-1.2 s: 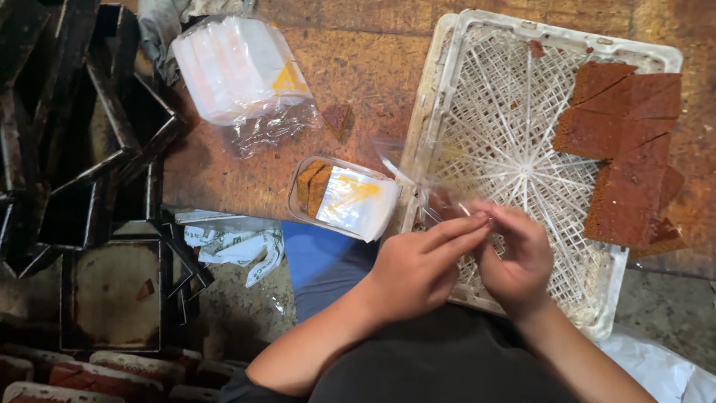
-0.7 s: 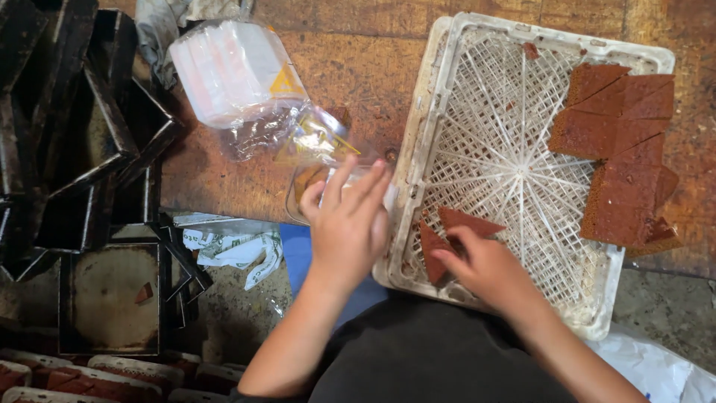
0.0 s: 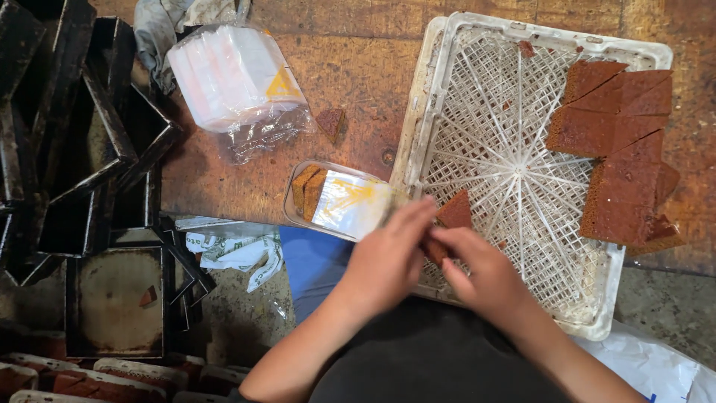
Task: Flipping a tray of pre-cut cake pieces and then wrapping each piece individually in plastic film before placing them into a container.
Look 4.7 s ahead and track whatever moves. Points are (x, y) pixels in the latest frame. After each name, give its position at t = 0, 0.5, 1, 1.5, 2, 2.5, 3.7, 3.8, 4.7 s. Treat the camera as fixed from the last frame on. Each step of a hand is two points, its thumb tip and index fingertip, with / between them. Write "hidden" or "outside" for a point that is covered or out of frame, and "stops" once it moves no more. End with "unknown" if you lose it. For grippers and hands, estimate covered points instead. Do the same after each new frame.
triangular brown cake piece: (455, 212) (455, 212) (460, 208) (465, 223) (472, 195) hidden hidden hidden hidden
triangular brown cake piece: (571, 131) (571, 131) (571, 131) (571, 131) (571, 131) (567, 140) (468, 208) (460, 211) hidden
triangular brown cake piece: (599, 133) (599, 133) (599, 133) (599, 133) (599, 133) (590, 124) (535, 152) (535, 152) (547, 133)
white plastic lattice tray: (519, 168) (519, 168) (519, 168) (519, 168) (519, 168) (506, 174) stops
clear wrapper with yellow print: hidden (357, 206) (375, 203) (420, 221) (473, 210) hidden hidden hidden hidden
left hand: (413, 248)/(436, 209) (350, 221)/(338, 215) (385, 209)/(397, 198) (407, 233)/(428, 215) (408, 240)/(413, 222) (368, 229)/(377, 223) (379, 232)/(370, 230) (378, 223)/(379, 227) (373, 231)/(363, 237)
right hand: (442, 261)/(430, 233) (497, 212)/(484, 177) (475, 227)/(477, 210) (488, 258)/(485, 241) (508, 235)/(465, 203) (588, 143)/(593, 112) (500, 194)/(494, 167) (455, 225)/(470, 169) (521, 170)/(512, 144)

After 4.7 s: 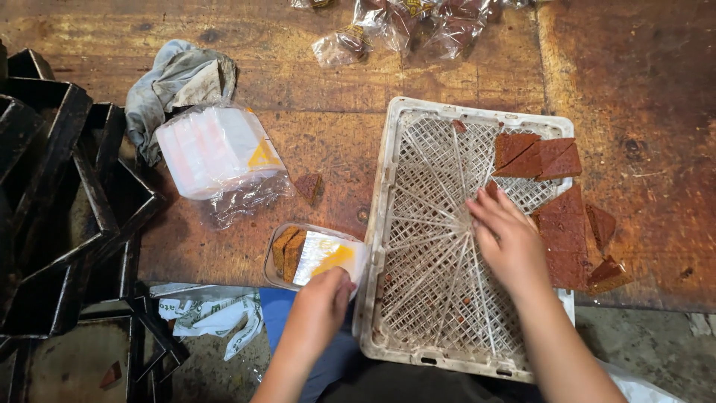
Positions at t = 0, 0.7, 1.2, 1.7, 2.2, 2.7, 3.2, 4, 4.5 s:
triangular brown cake piece: (492, 191) (458, 212) (431, 277) hidden hidden hidden hidden hidden hidden
triangular brown cake piece: (512, 147) (512, 147) (512, 147) (504, 147) (437, 255) (399, 294) (411, 300) hidden hidden
triangular brown cake piece: (525, 163) (525, 163) (525, 163) (509, 165) (442, 233) (452, 253) (452, 253) (442, 250) (404, 286)
clear wrapper with yellow print: (332, 261) (335, 260) (392, 267) hidden hidden hidden hidden hidden hidden
clear wrapper with yellow print: hidden hidden (330, 266) (331, 261) (332, 261) (381, 280) (387, 272) hidden hidden
clear wrapper with yellow print: hidden hidden hidden hidden hidden (330, 267) (330, 267) (332, 264) (362, 257)
left hand: (350, 287)/(341, 293) (346, 295)/(368, 260) (400, 329)/(426, 292) (353, 289)/(341, 294) (358, 294)/(363, 290) (385, 308)/(397, 258) (392, 298)/(405, 273) (341, 281)/(348, 280) (385, 292)/(399, 254)
right hand: (477, 223)/(467, 200) (452, 221)/(458, 223) (429, 288)/(412, 252) (505, 186)/(506, 112) (445, 244)/(449, 228) (413, 309)/(406, 298) (420, 306)/(418, 286) (435, 259)/(439, 215) (413, 304)/(395, 284)

